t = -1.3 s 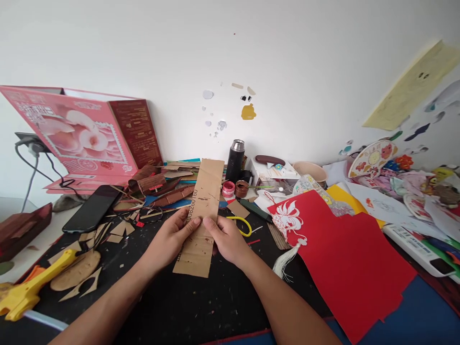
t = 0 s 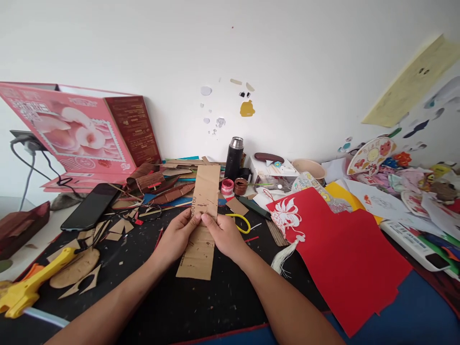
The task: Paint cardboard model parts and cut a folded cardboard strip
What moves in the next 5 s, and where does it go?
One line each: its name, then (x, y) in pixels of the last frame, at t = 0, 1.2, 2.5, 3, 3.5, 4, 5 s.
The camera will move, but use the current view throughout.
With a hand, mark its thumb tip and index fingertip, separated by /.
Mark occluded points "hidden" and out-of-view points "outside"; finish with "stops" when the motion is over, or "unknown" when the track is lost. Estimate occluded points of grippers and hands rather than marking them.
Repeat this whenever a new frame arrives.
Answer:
brown corrugated cardboard strip: (201, 220) (197, 236) (199, 224) (196, 230) (190, 219) (205, 222) (213, 221)
left hand: (204, 211)/(209, 209) (203, 213)/(208, 211) (186, 230)/(196, 216) (183, 237)/(194, 218) (183, 226)/(184, 198) (171, 199)/(179, 198) (189, 215)/(183, 221)
right hand: (201, 215)/(193, 217) (201, 215)/(193, 222) (213, 215)/(208, 226) (201, 222)/(203, 213) (192, 229)/(197, 207) (206, 213)/(207, 207) (218, 201)/(222, 218)

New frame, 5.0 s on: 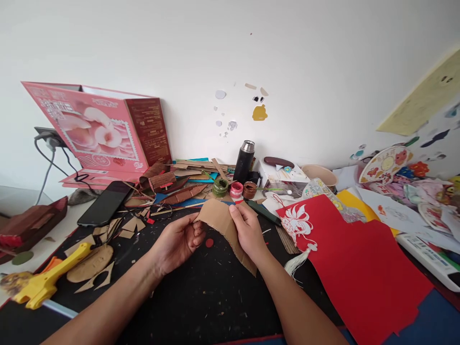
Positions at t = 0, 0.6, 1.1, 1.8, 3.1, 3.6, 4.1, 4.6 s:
brown corrugated cardboard strip: (225, 225) (216, 232) (219, 234) (212, 236) (210, 239) (211, 244) (210, 245) (219, 242)
left hand: (202, 217)/(196, 223) (192, 203)/(188, 217) (199, 210)/(195, 216) (193, 208)/(186, 218) (191, 206)/(189, 212) (197, 210)/(193, 215) (195, 208)/(193, 214) (193, 213)/(186, 225)
right hand: (231, 205)/(234, 222) (220, 212)/(222, 228) (220, 214)/(223, 230) (215, 218)/(221, 233) (211, 221)/(218, 237) (210, 223)/(215, 237) (208, 222)/(217, 239) (217, 216)/(223, 232)

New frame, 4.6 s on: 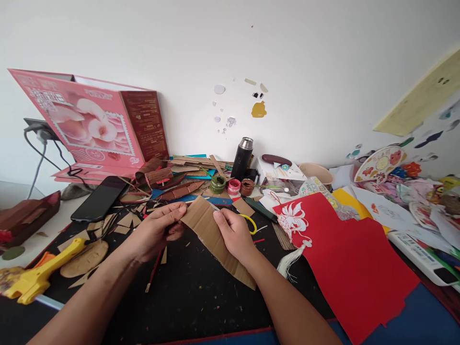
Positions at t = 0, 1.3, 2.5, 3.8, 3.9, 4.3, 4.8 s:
brown corrugated cardboard strip: (216, 238) (208, 250) (211, 240) (212, 241) (211, 239) (206, 242) (197, 230)
left hand: (190, 209)/(182, 220) (192, 205)/(189, 209) (185, 202)/(186, 207) (184, 213)/(195, 198) (181, 212)/(193, 196) (186, 209)/(193, 199) (178, 203)/(182, 192)
right hand: (214, 212)/(220, 228) (201, 224)/(214, 239) (212, 214)/(214, 227) (211, 212)/(211, 227) (210, 214)/(210, 227) (206, 216)/(211, 230) (203, 220)/(212, 235)

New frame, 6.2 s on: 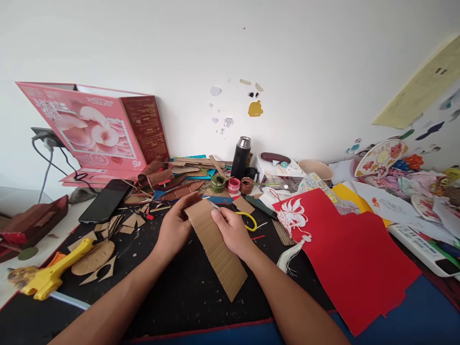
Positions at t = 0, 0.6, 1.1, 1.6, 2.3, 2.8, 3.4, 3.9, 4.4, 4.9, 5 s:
brown corrugated cardboard strip: (216, 247) (213, 244) (218, 263) (218, 260) (218, 269) (215, 251) (207, 239) (181, 248) (177, 261) (184, 258) (184, 259)
left hand: (203, 215)/(200, 196) (197, 203)/(194, 210) (203, 215)/(196, 221) (203, 209)/(198, 217) (203, 214)/(198, 223) (195, 201)/(189, 214) (189, 199)/(191, 201) (195, 206)/(196, 201) (203, 222)/(209, 213) (209, 232)/(211, 233) (210, 232)/(211, 232)
right hand: (213, 209)/(217, 224) (209, 213)/(214, 225) (205, 219)/(203, 227) (205, 219)/(205, 227) (200, 228)/(199, 232) (202, 224)/(201, 231) (201, 222)/(201, 230) (204, 217)/(206, 231) (222, 199)/(216, 218) (222, 200)/(223, 215) (221, 200)/(223, 215)

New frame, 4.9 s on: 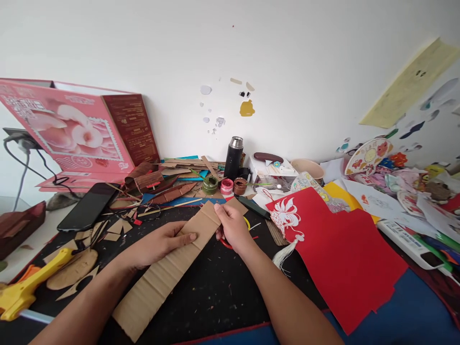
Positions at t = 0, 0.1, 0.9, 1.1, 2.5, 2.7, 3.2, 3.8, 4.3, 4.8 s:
brown corrugated cardboard strip: (172, 265) (172, 266) (171, 262) (167, 262) (163, 258) (162, 260) (157, 237) (163, 248) (174, 252) (189, 247)
thin green paintbrush: hidden hidden hidden hidden hidden hidden hidden hidden (239, 200) (256, 193)
left hand: (199, 236)/(202, 237) (200, 236)/(202, 236) (196, 222)/(193, 236) (196, 222)/(185, 236) (188, 217)/(187, 228) (190, 218)/(187, 230) (166, 197)/(175, 201) (181, 209)/(185, 215) (195, 219)/(188, 235) (198, 227)/(193, 240)
right hand: (213, 202)/(215, 217) (212, 203)/(214, 217) (211, 204)/(215, 222) (210, 205)/(214, 223) (226, 226)/(227, 224) (225, 225)/(226, 225) (199, 241)/(207, 229) (188, 227)/(190, 225) (232, 195)/(233, 204) (255, 179)/(256, 190)

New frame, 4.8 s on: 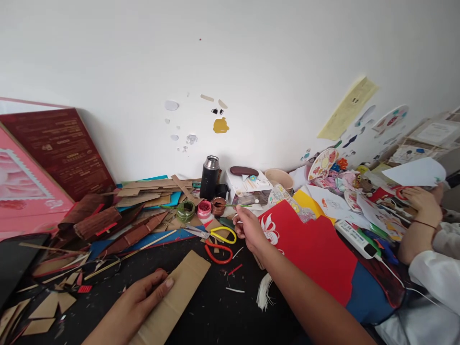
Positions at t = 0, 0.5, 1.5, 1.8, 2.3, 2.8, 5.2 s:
thin green paintbrush: (238, 218) (242, 203) (244, 203) (244, 207) (225, 207) hidden (200, 209)
left hand: (177, 280)/(171, 294) (173, 279)/(173, 280) (178, 277)/(171, 294) (178, 277)/(171, 297) (179, 279)/(172, 300) (181, 279)/(170, 302) unknown
right hand: (235, 204)/(236, 213) (236, 195)/(231, 203) (235, 194)/(233, 205) (237, 203)/(236, 214) (193, 216)/(195, 209) (177, 204)/(181, 210) (204, 171)/(211, 170)

